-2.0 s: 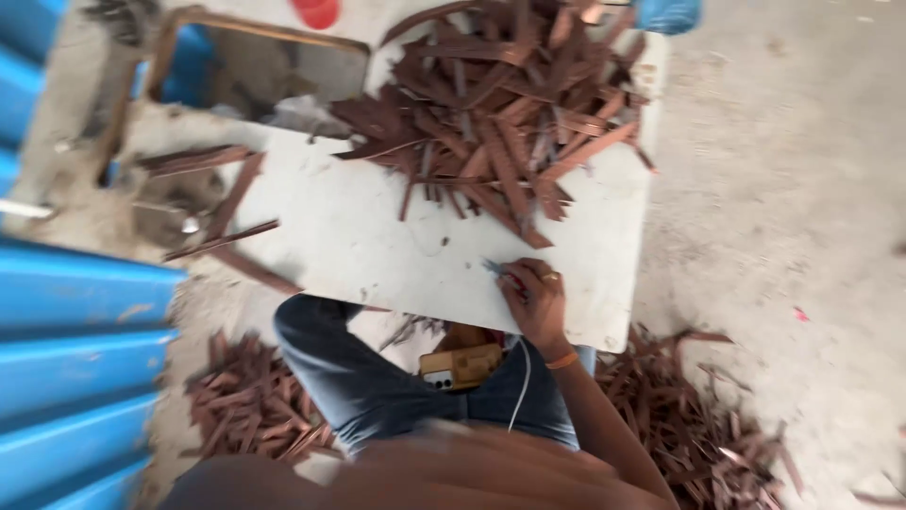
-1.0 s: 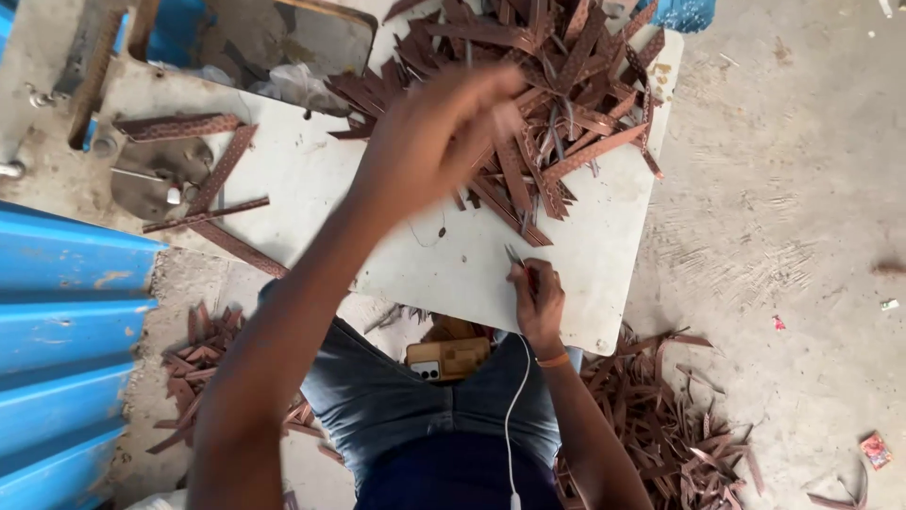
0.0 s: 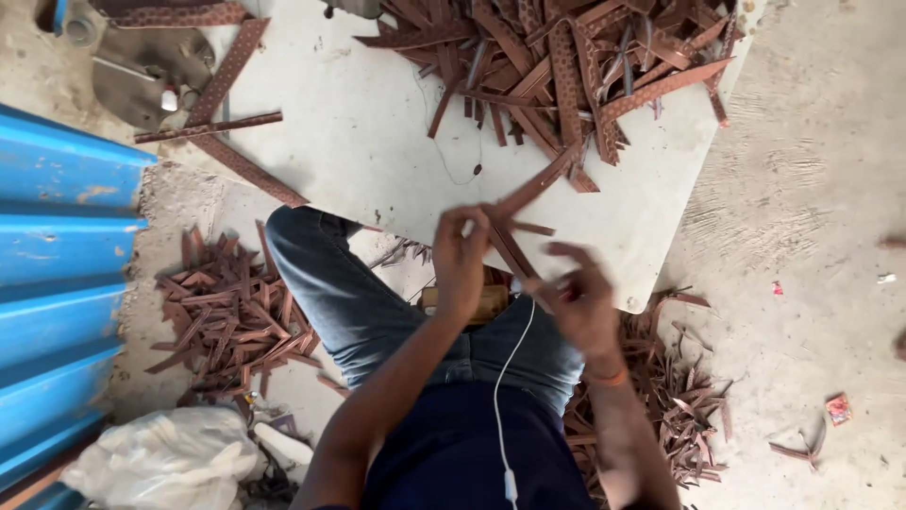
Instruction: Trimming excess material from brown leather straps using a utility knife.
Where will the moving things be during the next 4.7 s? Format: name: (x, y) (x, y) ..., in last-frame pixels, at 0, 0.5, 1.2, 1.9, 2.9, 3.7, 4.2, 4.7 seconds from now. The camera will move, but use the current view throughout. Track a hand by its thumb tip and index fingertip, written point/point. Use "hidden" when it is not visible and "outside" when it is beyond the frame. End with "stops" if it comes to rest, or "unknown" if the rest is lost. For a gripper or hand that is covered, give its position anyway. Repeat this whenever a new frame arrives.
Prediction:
red-handled thread snips: (563, 289) (559, 243) (525, 228) (524, 259) (504, 277) (749, 296) (562, 270) (526, 240)
V-shaped brown leather strap: (503, 214) (499, 198) (508, 191) (499, 209) (499, 209) (499, 209) (494, 205) (335, 282)
thin leather strip: (532, 228) (543, 192) (488, 218) (433, 244) (424, 281) (359, 284) hidden hidden
left hand: (478, 219)/(479, 210) (466, 211)/(465, 192) (505, 219)/(507, 196) (414, 239)/(433, 236) (438, 267)/(459, 273) (375, 262)/(391, 260) (435, 262)/(426, 248) (345, 279)/(359, 269)
right hand: (546, 271)/(563, 248) (558, 243)/(553, 234) (514, 226)/(519, 225) (495, 242)/(502, 234) (497, 271)/(492, 263) (744, 264)/(763, 272) (532, 252)/(531, 242) (495, 233)/(490, 220)

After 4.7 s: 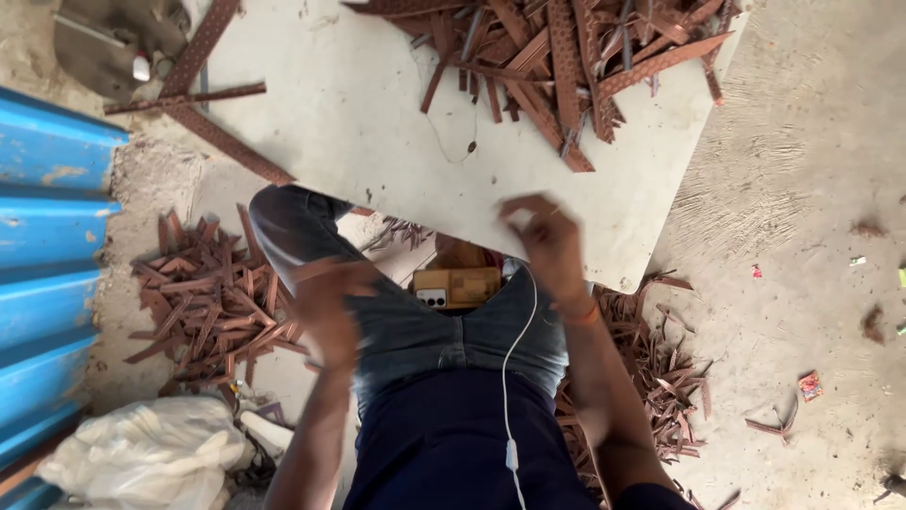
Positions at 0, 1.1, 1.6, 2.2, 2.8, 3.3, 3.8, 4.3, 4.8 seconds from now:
red-handled thread snips: (527, 235) (541, 215) (547, 235) (529, 223) (523, 221) (530, 219) (527, 219) (534, 230) (526, 223)
thin leather strip: hidden (534, 190) (516, 208) hidden hidden hidden (466, 207) stops
left hand: (342, 277)/(356, 267) (506, 217)/(502, 195) (501, 206)/(501, 203) (494, 206)/(498, 205) (499, 208)/(501, 209) (499, 208)/(500, 204) (500, 223)/(500, 208) (499, 218)/(497, 205) (500, 212)/(497, 203)
right hand: (495, 229)/(491, 215) (516, 203)/(524, 207) (536, 236)/(544, 228) (524, 223)/(540, 233) (527, 226)/(538, 238) (528, 225)/(543, 227) (528, 227)/(543, 232) (528, 228)/(544, 238) (524, 226)/(539, 227)

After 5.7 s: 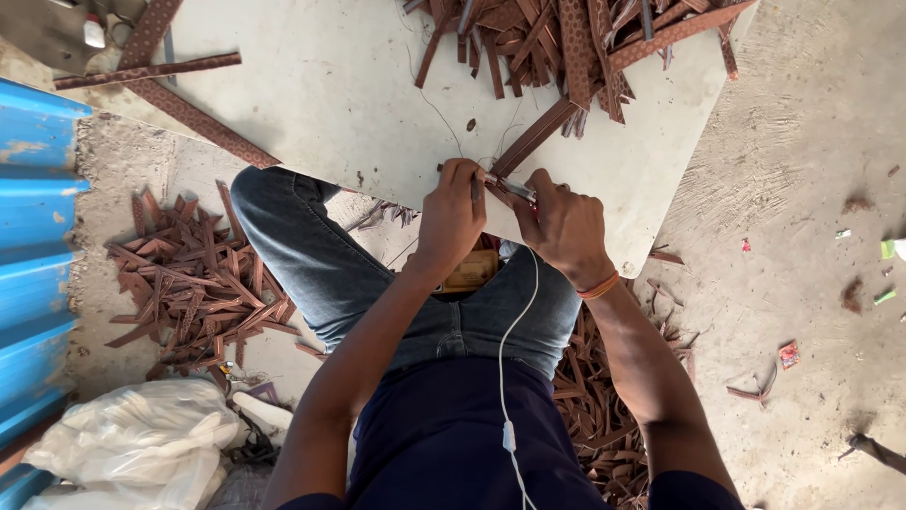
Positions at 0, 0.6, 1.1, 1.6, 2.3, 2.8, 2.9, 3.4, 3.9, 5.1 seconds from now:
red-handled thread snips: (520, 191) (522, 195) (518, 195) (515, 189) (507, 186) (507, 189) (506, 188) (510, 185) (522, 218) (549, 201)
V-shaped brown leather strap: (500, 171) (501, 172) (500, 173) (500, 174) (499, 168) (497, 170) (497, 170) (501, 172) (498, 198) hidden
thin leather strip: (476, 188) (470, 182) (469, 177) (470, 183) (468, 178) (463, 174) (464, 174) (470, 168) (338, 233) hidden
left hand: (480, 175)/(475, 174) (474, 170)/(473, 171) (472, 171)/(471, 174) (476, 177)/(473, 177) (470, 176)/(469, 175) (463, 169)/(467, 171) (464, 170)/(468, 172) (461, 176)/(466, 175) (321, 232)/(335, 228) (482, 185)/(473, 163)
right hand: (515, 194)/(534, 194) (514, 194)/(535, 194) (509, 194)/(532, 197) (508, 194)/(532, 193) (502, 190)/(527, 187) (501, 193)/(527, 191) (498, 191)/(526, 192) (501, 189)/(528, 194) (501, 221)/(517, 209) (524, 195)/(541, 178)

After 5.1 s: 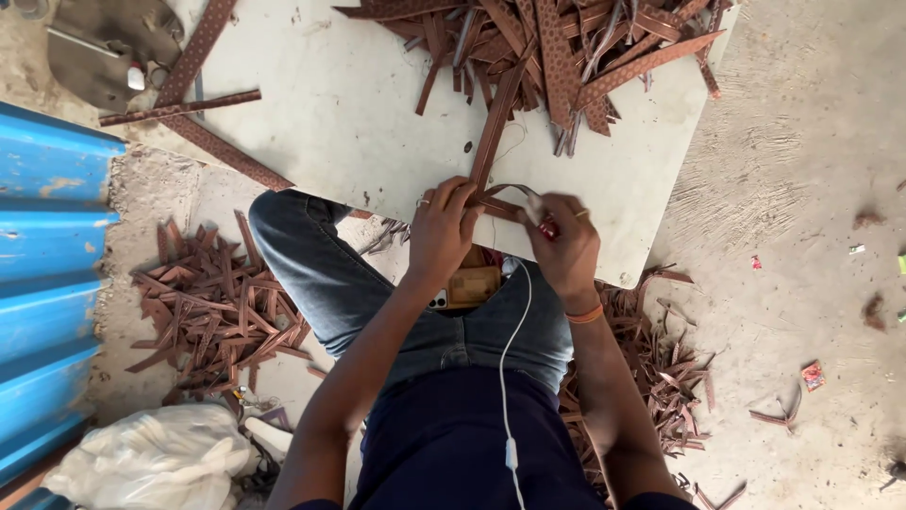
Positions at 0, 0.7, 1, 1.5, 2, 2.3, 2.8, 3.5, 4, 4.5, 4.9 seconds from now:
red-handled thread snips: (542, 220) (510, 237) (541, 224) (520, 219) (518, 218) (515, 219) (519, 223) (511, 221) (512, 220) (513, 226) (514, 218)
V-shaped brown leather strap: (478, 187) (490, 190) (497, 191) (498, 192) stops
thin leather strip: (507, 187) (486, 199) (478, 204) (482, 205) (485, 208) (480, 211) (471, 217) stops
left hand: (479, 206)/(470, 185) (485, 228)/(486, 198) (493, 206)/(493, 201) (490, 204)/(492, 203) (493, 207)/(493, 204) (486, 205)/(489, 204) (486, 212)/(484, 208) (488, 219)/(484, 214) (488, 224)/(485, 214) (486, 214)/(483, 207) (486, 216)/(484, 207)
right hand: (518, 214)/(534, 198) (494, 236)/(497, 226) (522, 217)/(533, 212) (511, 223)/(533, 228) (509, 223)/(534, 231) (511, 219)/(527, 229) (515, 221)/(518, 207) (511, 219)/(511, 214) (505, 220)/(511, 212) (516, 222)/(519, 218) (504, 221)/(516, 211)

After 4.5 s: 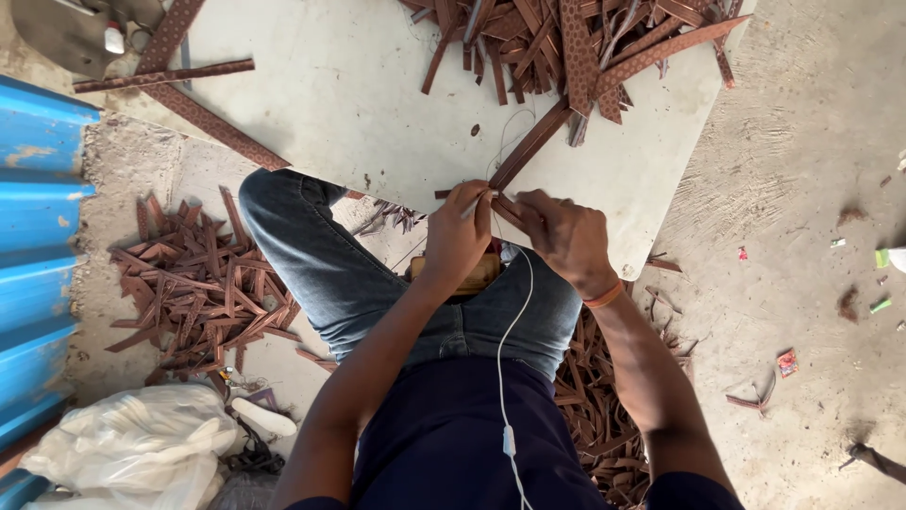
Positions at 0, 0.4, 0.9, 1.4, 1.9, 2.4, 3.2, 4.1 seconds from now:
red-handled thread snips: (515, 208) (517, 200) (512, 195) (511, 203) (508, 199) (509, 200) (508, 199) (498, 193)
thin leather strip: (471, 203) (470, 201) (461, 192) (471, 200) (455, 184) (452, 180) (452, 173) (441, 174)
left hand: (488, 196)/(485, 189) (488, 198)/(486, 188) (489, 204)/(485, 196) (487, 193)/(483, 191) (473, 184)/(477, 183) (475, 180)/(479, 181) (477, 186)/(476, 182) (463, 181)/(463, 178)
right hand: (518, 205)/(522, 200) (506, 203)/(519, 193) (505, 200)/(512, 193) (502, 206)/(513, 199) (500, 202)/(511, 195) (497, 202)/(518, 202) (499, 205)/(511, 193) (488, 195)/(501, 195)

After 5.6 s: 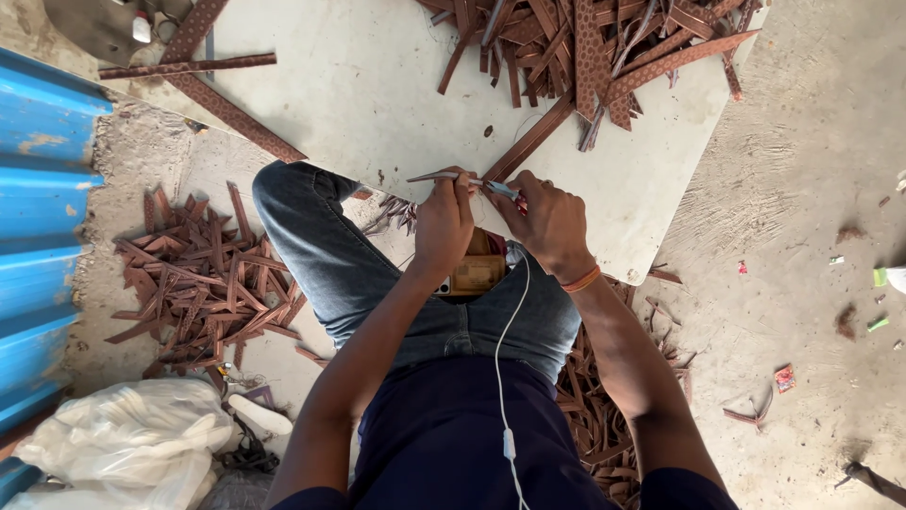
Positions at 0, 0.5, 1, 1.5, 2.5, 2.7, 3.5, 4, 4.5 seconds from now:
red-handled thread snips: (508, 194) (509, 197) (515, 203) (450, 255) (618, 222) (664, 233) (553, 217) (535, 208) (551, 213)
V-shaped brown leather strap: (495, 176) (495, 179) (490, 185) (407, 205) hidden hidden hidden hidden hidden
V-shaped brown leather strap: hidden hidden hidden hidden (546, 195) (515, 175) stops
thin leather strip: (442, 177) (440, 176) (428, 170) (360, 216) hidden hidden hidden hidden hidden
left hand: (467, 182)/(465, 179) (465, 177)/(468, 178) (454, 173)/(458, 174) (379, 227)/(382, 217) (549, 203)/(542, 154) (538, 190)/(521, 189) (503, 189)/(503, 166) (508, 203)/(502, 184) (503, 177)/(498, 180)
right hand: (495, 195)/(515, 190) (497, 196)/(516, 195) (493, 207)/(515, 193) (425, 266)/(434, 230) (626, 199)/(613, 192) (632, 200)/(629, 184) (536, 216)/(542, 199) (524, 203)/(529, 201) (530, 208)/(547, 183)

